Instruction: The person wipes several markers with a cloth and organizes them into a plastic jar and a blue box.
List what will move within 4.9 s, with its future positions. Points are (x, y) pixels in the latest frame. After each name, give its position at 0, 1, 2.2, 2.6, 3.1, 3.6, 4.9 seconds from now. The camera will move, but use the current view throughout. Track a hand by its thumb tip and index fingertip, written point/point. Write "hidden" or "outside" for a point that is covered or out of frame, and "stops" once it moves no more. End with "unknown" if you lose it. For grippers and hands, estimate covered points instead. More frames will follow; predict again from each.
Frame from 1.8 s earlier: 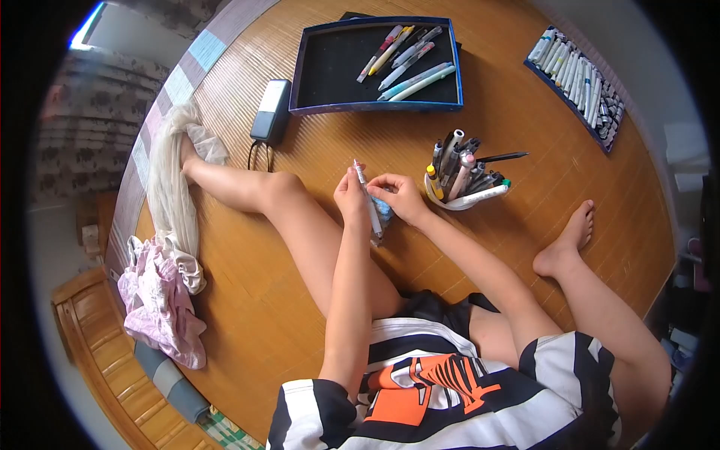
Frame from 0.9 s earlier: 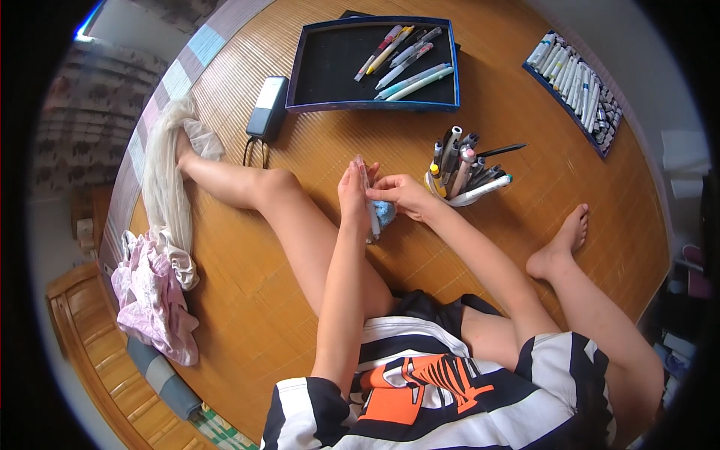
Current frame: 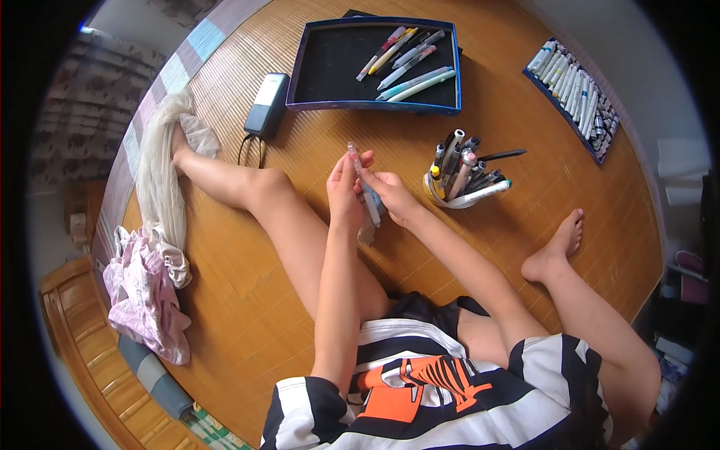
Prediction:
translucent white pen: (366, 189) (373, 191) (336, 179) (333, 164) (358, 191) (379, 292) (335, 311)
blue and white cloth: (372, 214) (374, 222) (378, 229) (381, 222) (376, 195) (379, 235) (384, 299)
left hand: (344, 155)/(354, 148) (345, 155)/(352, 153) (298, 158)/(307, 151) (315, 166)/(305, 154) (364, 191)/(341, 159) (426, 408)/(409, 310) (367, 338)/(321, 244)
right hand: (362, 170)/(353, 183) (363, 171)/(360, 182) (365, 185)/(341, 192) (377, 160)/(360, 169) (358, 184)/(352, 162) (400, 242)/(370, 227) (347, 318)/(330, 284)

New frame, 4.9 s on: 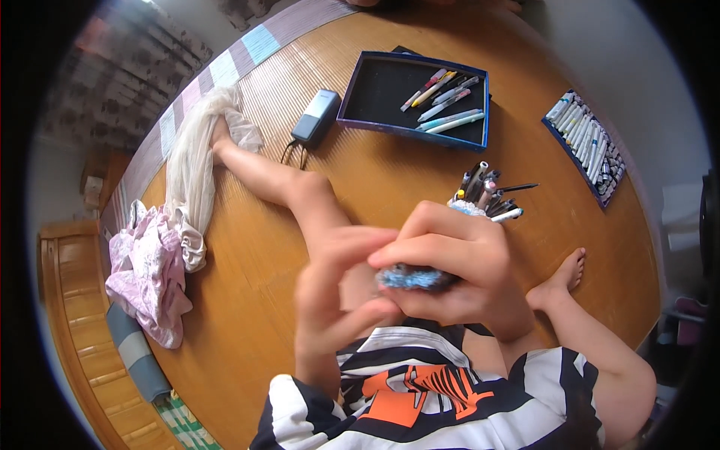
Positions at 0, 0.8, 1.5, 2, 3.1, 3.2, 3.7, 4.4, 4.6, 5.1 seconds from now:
translucent white pen: (377, 283) (379, 290) (398, 282) (403, 284) (397, 306) (387, 311) (383, 240) (487, 228) (475, 218) (482, 223)
blue and white cloth: (422, 272) (426, 259) (422, 246) (422, 246) (410, 253) (407, 252) (504, 230) (535, 261) (514, 230) (515, 251)
left hand: (399, 313)/(372, 226) (391, 291)/(377, 254) (393, 291)/(388, 250) (394, 292)/(393, 252) (399, 314)/(400, 277) (403, 320)/(399, 281) (379, 212)/(403, 210) (486, 203)/(495, 196) (458, 192)/(468, 181) (453, 213)/(447, 198)
right hand: (386, 292)/(381, 254) (433, 271)/(441, 243) (443, 262)/(455, 256) (437, 272)/(442, 258) (438, 289)/(441, 277) (434, 289)/(438, 278) (500, 200)/(495, 174) (509, 235)/(502, 200) (485, 233)/(483, 197) (511, 243)/(507, 221)

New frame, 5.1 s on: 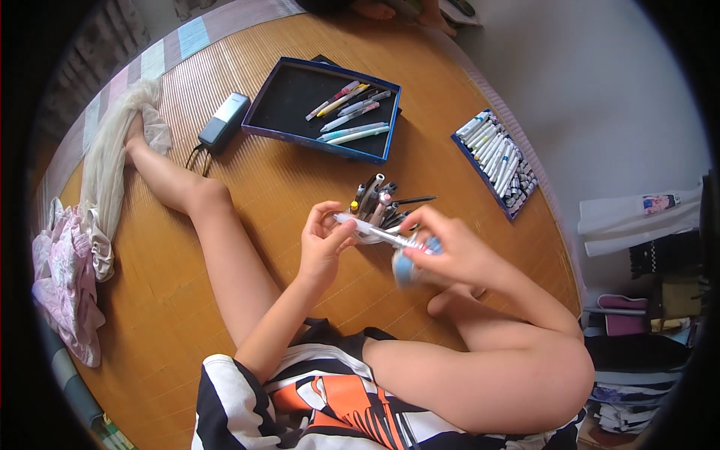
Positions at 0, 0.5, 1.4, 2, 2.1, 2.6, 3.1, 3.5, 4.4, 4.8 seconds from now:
blue and white cloth: (413, 260) (418, 240) (391, 244) (385, 254) (384, 255) hidden hidden hidden (388, 237) (387, 242)
clear plastic jar of pens: (375, 211) (375, 211) (369, 214) (367, 227) (362, 223) (363, 230) (360, 234) (355, 238) (358, 269) (359, 276)
left hand: (350, 222)/(345, 208) (358, 229)/(349, 222) (372, 251)/(376, 194) (363, 253)/(369, 197) (358, 254)/(362, 193) (355, 259)/(367, 213) (360, 261)/(362, 219) (365, 270)/(355, 234) (356, 283)/(358, 272) (351, 290)/(362, 273)
right hand: (408, 253)/(404, 231) (403, 221)/(407, 211) (383, 226)/(389, 207) (375, 265)/(372, 204) (364, 258)/(361, 205) (364, 255)/(364, 212) (359, 263)/(361, 201) (363, 268)/(355, 225) (381, 287)/(372, 260) (387, 290)/(371, 268)

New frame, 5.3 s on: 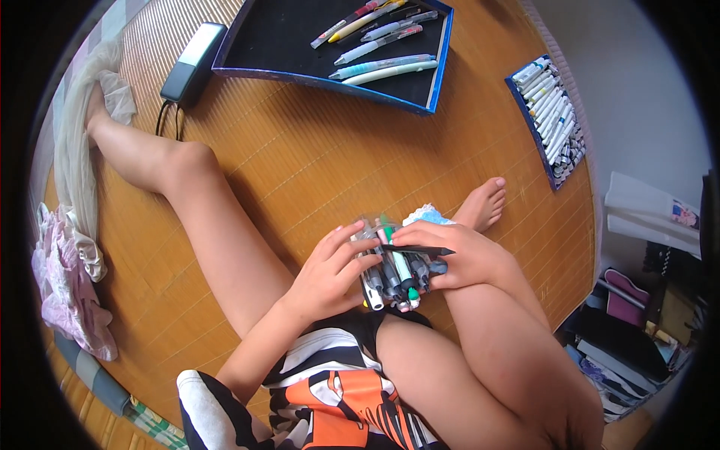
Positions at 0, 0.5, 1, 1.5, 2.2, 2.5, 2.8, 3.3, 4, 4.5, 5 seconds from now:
blue and white cloth: (426, 217) (471, 187) (450, 216) (444, 208) (435, 187) (434, 199) (431, 183) (404, 183) (410, 177) (425, 170) hidden
clear plastic jar of pens: (391, 262) (382, 267) (383, 265) (379, 272) stops
pale green pen: (390, 72) (390, 72) (390, 72) (390, 72) (390, 72) (390, 72) (390, 72) (390, 72) (405, 68) (386, 69) (504, 69)
left hand: (357, 284)/(371, 256) (387, 287)/(388, 231) (400, 259)/(408, 228) (380, 332)/(386, 296) (433, 191)/(424, 177) (437, 198)/(429, 180) (442, 193)/(436, 174) (392, 111)/(389, 105) (378, 72)/(378, 71) (364, 76)/(369, 67) (492, 86)/(479, 71)
right hand: (419, 281)/(394, 243) (497, 184)/(500, 165) (487, 189)/(483, 183) (470, 168)/(463, 165) (462, 150)/(444, 141) (424, 163)/(439, 155) (433, 140)/(446, 140) (428, 153)/(424, 152) (432, 144)/(427, 145) (452, 141)/(447, 140) unknown

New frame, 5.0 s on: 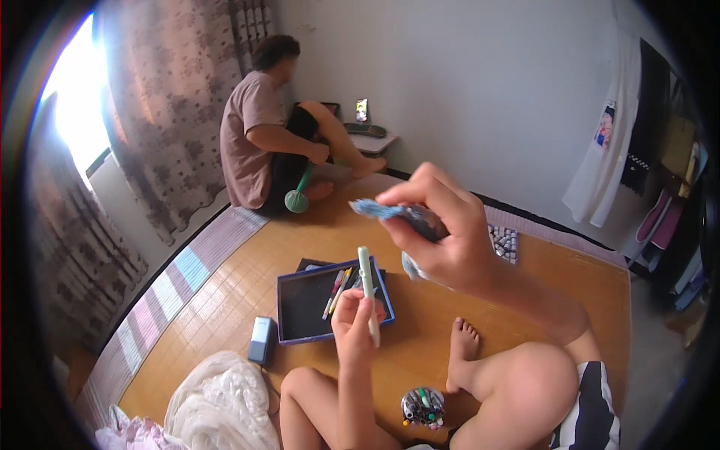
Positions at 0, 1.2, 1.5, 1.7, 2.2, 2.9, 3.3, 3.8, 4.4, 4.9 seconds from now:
blue and white cloth: (407, 228) (345, 448) outside outside outside outside outside (376, 447) (359, 437) (353, 416)
pale green pen: (369, 292) (303, 444) (313, 443) (315, 439) (316, 430) (313, 440) (352, 445) outside (362, 421) (368, 415)
left hand: (369, 301)/(365, 298) outside/(287, 432) outside/(296, 432) (337, 445)/(299, 430) (333, 432)/(314, 435) (327, 440)/(307, 438) outside/(343, 435) outside/(358, 433) (339, 435)/(361, 404) (352, 419)/(385, 410)
right hand: (390, 220)/(389, 203) (309, 438)/(303, 420) (323, 440)/(313, 426) (325, 436)/(314, 422) (315, 442)/(318, 428) (330, 449)/(325, 439) (347, 449)/(355, 448) (358, 434)/(362, 430) (372, 438)/(378, 426) (366, 419)/(371, 403)

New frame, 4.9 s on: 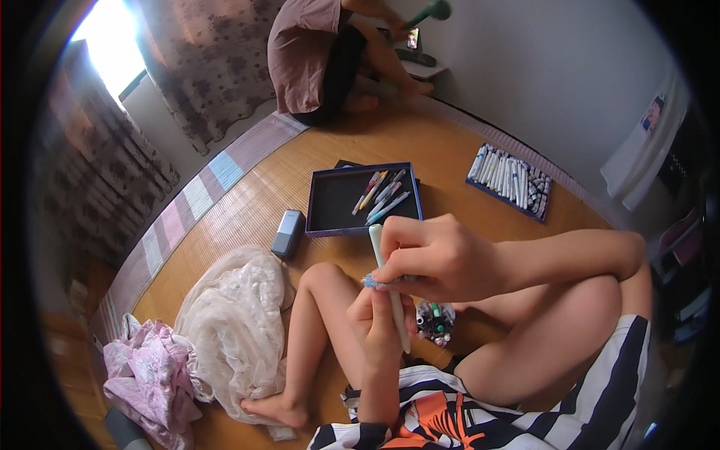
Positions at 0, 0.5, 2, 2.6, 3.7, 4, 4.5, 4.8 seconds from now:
blue and white cloth: (378, 281) (382, 289) (418, 280) (422, 271) (415, 303) (410, 323) (411, 303) (392, 318)
pale green pen: (391, 288) (388, 292) (393, 293) (392, 298) (385, 308) (384, 308) (379, 309) (375, 305)
left hand: (374, 290)/(408, 292) (366, 290)/(398, 282) (382, 300)/(398, 287) (380, 304)/(403, 281) (369, 301)/(387, 291) (366, 300)/(386, 294) (363, 298)/(382, 288) (351, 288)/(376, 284)
right hand: (391, 287)/(399, 269) (397, 291)/(400, 280) (400, 276)/(407, 262) (414, 248)/(406, 238) (404, 309)/(399, 299) (405, 326)/(402, 314) (404, 314)/(404, 301) (396, 320)/(392, 309)

